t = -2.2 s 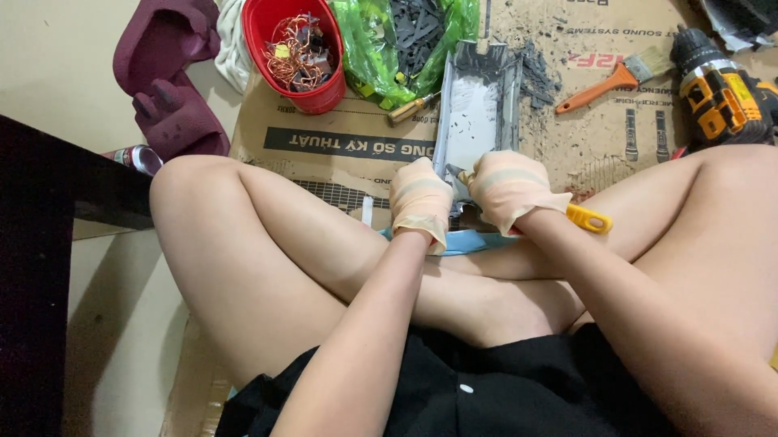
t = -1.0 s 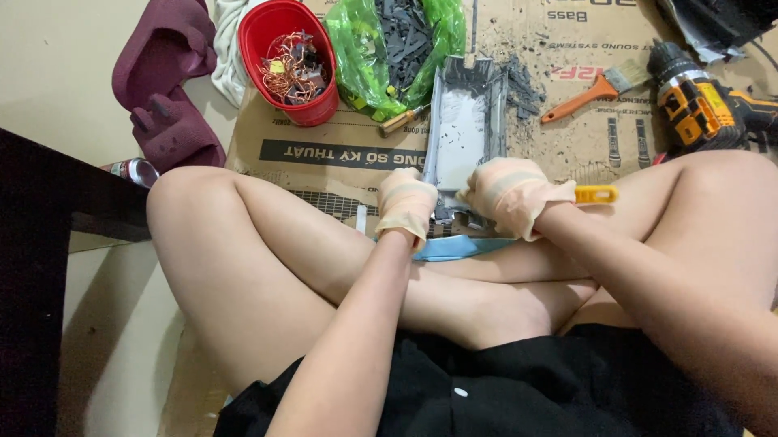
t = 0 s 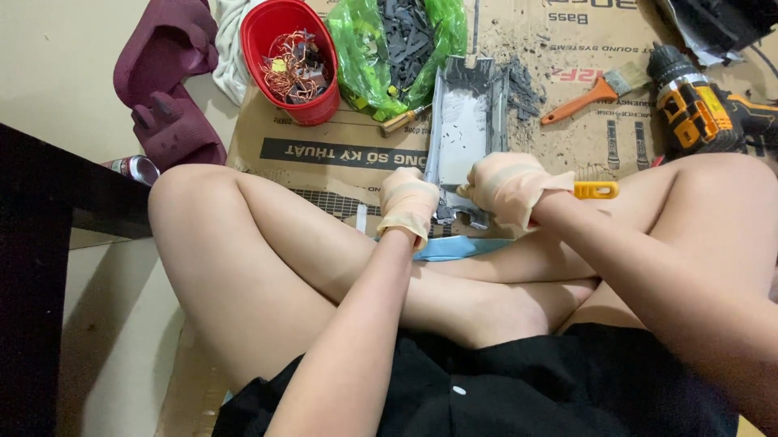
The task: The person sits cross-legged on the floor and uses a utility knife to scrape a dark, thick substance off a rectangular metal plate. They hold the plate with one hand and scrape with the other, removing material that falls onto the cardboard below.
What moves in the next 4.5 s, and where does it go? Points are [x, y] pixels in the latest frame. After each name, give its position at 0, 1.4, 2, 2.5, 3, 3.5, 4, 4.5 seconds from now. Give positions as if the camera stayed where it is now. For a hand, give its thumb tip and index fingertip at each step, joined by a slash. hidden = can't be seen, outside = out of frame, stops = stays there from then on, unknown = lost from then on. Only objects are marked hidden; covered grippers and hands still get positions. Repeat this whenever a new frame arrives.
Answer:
rectangular metal plate with dark residue: [467, 137] [472, 136] [473, 138] [472, 139] [474, 137] [483, 198] [482, 140] [479, 146]
yellow-handled utility knife: [586, 191] [598, 181] [592, 176] [587, 193] [588, 178] [509, 92] [647, 185] [650, 238]
left hand: [425, 193]/[426, 182] [431, 198]/[429, 186] [433, 196]/[429, 185] [432, 198]/[429, 187] [429, 195]/[431, 186] [427, 196]/[431, 189] [434, 182]/[433, 176] [457, 160]/[427, 162]
right hand: [470, 192]/[480, 197] [479, 191]/[489, 195] [478, 197]/[487, 201] [471, 190]/[484, 193] [470, 198]/[478, 198] [461, 175]/[472, 170] [504, 190]/[508, 189] [514, 210]/[507, 205]

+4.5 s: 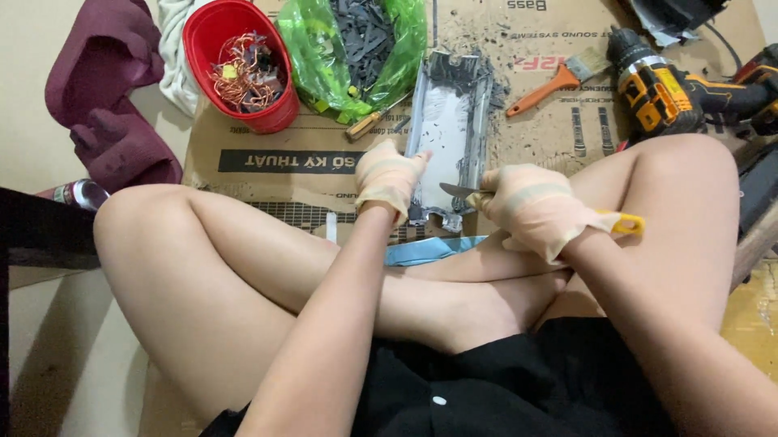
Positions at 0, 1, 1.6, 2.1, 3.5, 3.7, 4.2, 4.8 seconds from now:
rectangular metal plate with dark residue: [449, 136] [448, 109] [450, 108] [443, 108] [441, 113] [442, 109] stops
yellow-handled utility knife: [620, 223] [581, 192] [582, 206] [593, 205] [582, 218] [578, 211] [580, 194] [572, 190]
left hand: [426, 152]/[397, 155] [426, 182]/[409, 179] [429, 185]/[411, 179] [422, 170]/[410, 176] [416, 172]/[403, 185] [412, 169]/[400, 176] [395, 175]/[393, 164] [403, 175]/[400, 170]
right hand: [485, 202]/[478, 196] [468, 189]/[472, 180] [469, 197]/[477, 188] [470, 193]/[477, 186] [459, 209]/[462, 193] [463, 226]/[462, 194] [450, 192]/[458, 177] [455, 185]/[456, 170]

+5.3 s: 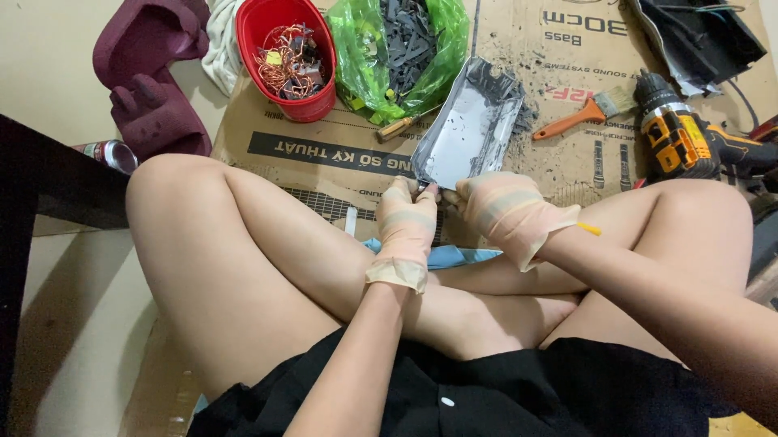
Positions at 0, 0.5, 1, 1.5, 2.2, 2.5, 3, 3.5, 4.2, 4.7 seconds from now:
rectangular metal plate with dark residue: [468, 127] [467, 133] [469, 137] [463, 145] [463, 145] [463, 145] [463, 145] [459, 148] [443, 63] [359, 40]
yellow-handled utility knife: [586, 227] [582, 233] [481, 194] [557, 139] [633, 198] [634, 194] [633, 177] [615, 185] [578, 126] [522, 134]
dark gray residue chunk: hidden hidden [464, 196] [460, 201] [436, 96] [425, 44] hidden hidden hidden hidden
left hand: [432, 183]/[418, 185] [430, 186]/[420, 195] [449, 207]/[426, 201] [421, 208]/[396, 214] [443, 200]/[442, 197] [433, 63]/[422, 54] [395, 164]/[376, 160] [422, 161]/[402, 154] [437, 96]/[420, 93] [371, 84]/[342, 82]
right hand: [451, 201]/[476, 211] [448, 226]/[463, 221] [480, 213]/[458, 196] [565, 142]/[548, 155] [548, 155]/[555, 159] [561, 162]/[558, 159] [557, 145]/[564, 151] [541, 140]/[538, 138] [572, 122]/[567, 117] [514, 143]/[514, 124]

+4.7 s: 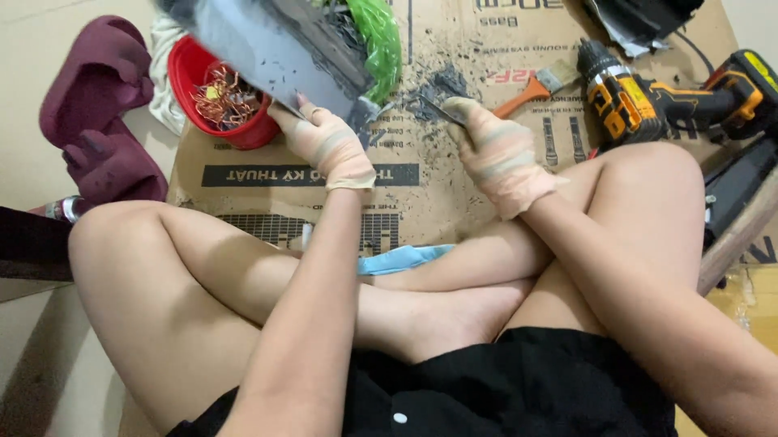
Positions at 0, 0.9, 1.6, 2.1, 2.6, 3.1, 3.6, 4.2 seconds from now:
rectangular metal plate with dark residue: [274, 51] [270, 119] [271, 115] stops
yellow-handled utility knife: [456, 115] [479, 172] [474, 162] [474, 154] [476, 150] [487, 177] [487, 196] [482, 190]
left hand: [298, 92]/[271, 95] [295, 148]/[280, 156] stops
right hand: [449, 126]/[446, 106] [387, 158]/[394, 158] [383, 161]/[398, 164] [384, 170]/[404, 169] [391, 175]/[400, 171] [393, 164]/[398, 164] [390, 169]/[404, 166] [383, 181]/[391, 174]

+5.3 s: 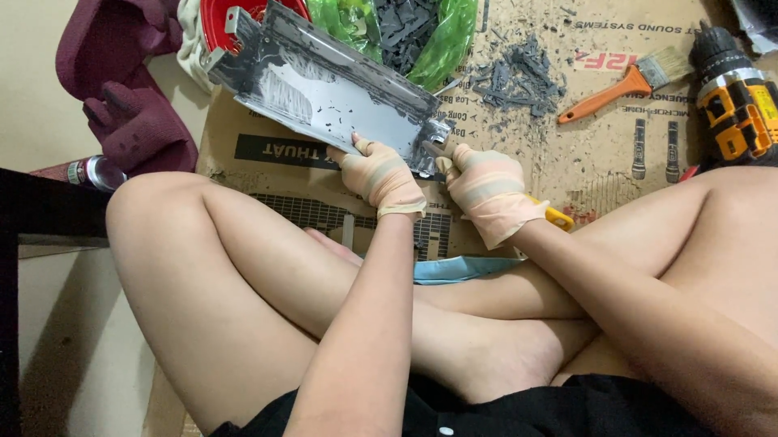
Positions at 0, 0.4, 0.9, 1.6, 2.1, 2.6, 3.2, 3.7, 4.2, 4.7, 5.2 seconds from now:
rectangular metal plate with dark residue: [331, 93] [332, 93] [328, 88] [330, 85] [331, 88] [329, 89] [331, 86] [330, 84] [331, 84] [361, 97] [366, 92]
yellow-handled utility knife: [553, 216] [549, 220] [554, 214] [563, 210] [557, 195] [562, 199] [565, 203] [563, 191] [568, 198] [499, 132] [504, 126]
left hand: [352, 135]/[331, 140] [351, 135]/[333, 140] [351, 134]/[330, 139] [349, 132]/[331, 136] [348, 133]/[332, 140] [350, 133]/[330, 138] [351, 131]/[333, 137] [349, 131]/[333, 134] [352, 131]/[331, 136] [403, 160]/[389, 143] [453, 160]/[442, 152]
right hand: [449, 165]/[462, 165] [444, 172]/[454, 166] [443, 171]/[456, 172] [450, 170]/[452, 160] [440, 199]/[436, 190] [441, 180]/[445, 171] [445, 183]/[449, 173] [453, 186]/[454, 176] [452, 182]/[449, 178] [500, 132]/[499, 138] [509, 122]/[506, 135]

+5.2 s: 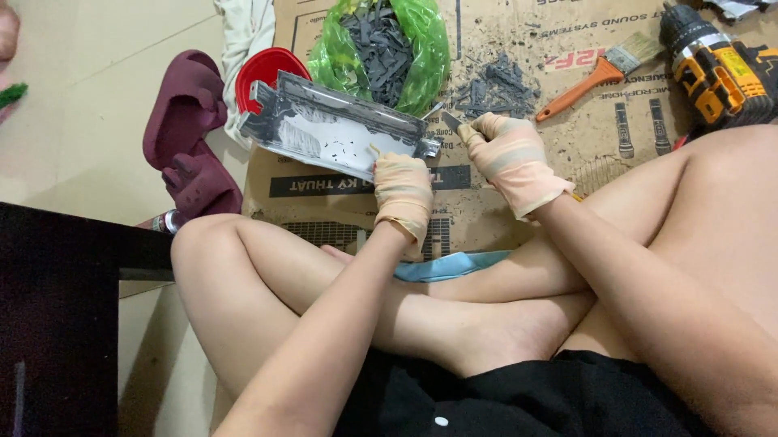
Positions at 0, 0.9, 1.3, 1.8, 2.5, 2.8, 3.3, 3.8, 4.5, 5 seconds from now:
rectangular metal plate with dark residue: [340, 127] [340, 129] [341, 128] [340, 129] [319, 134] [319, 134] [326, 138] [342, 126] [349, 119] [333, 124]
yellow-handled utility knife: [464, 131] [465, 134] [463, 136] [467, 130] [470, 135] [458, 139] [455, 148] [523, 192] [539, 192] [542, 189]
left hand: [430, 170]/[420, 164] [422, 186]/[414, 177] [416, 185]/[416, 178] [438, 166]/[434, 164] [423, 111]/[426, 107] [373, 144]/[378, 145] [352, 159]/[330, 187] [386, 160]/[383, 173] [374, 162]/[379, 171] [363, 162]/[368, 171]
right hand: [467, 127]/[469, 139] [462, 128]/[465, 144] [465, 130]/[467, 145] [472, 125]/[469, 139] [473, 124]/[470, 138] [462, 135]/[461, 149] [456, 143]/[453, 154] [428, 189]/[429, 188] [443, 172]/[445, 174] [446, 171]/[448, 171]

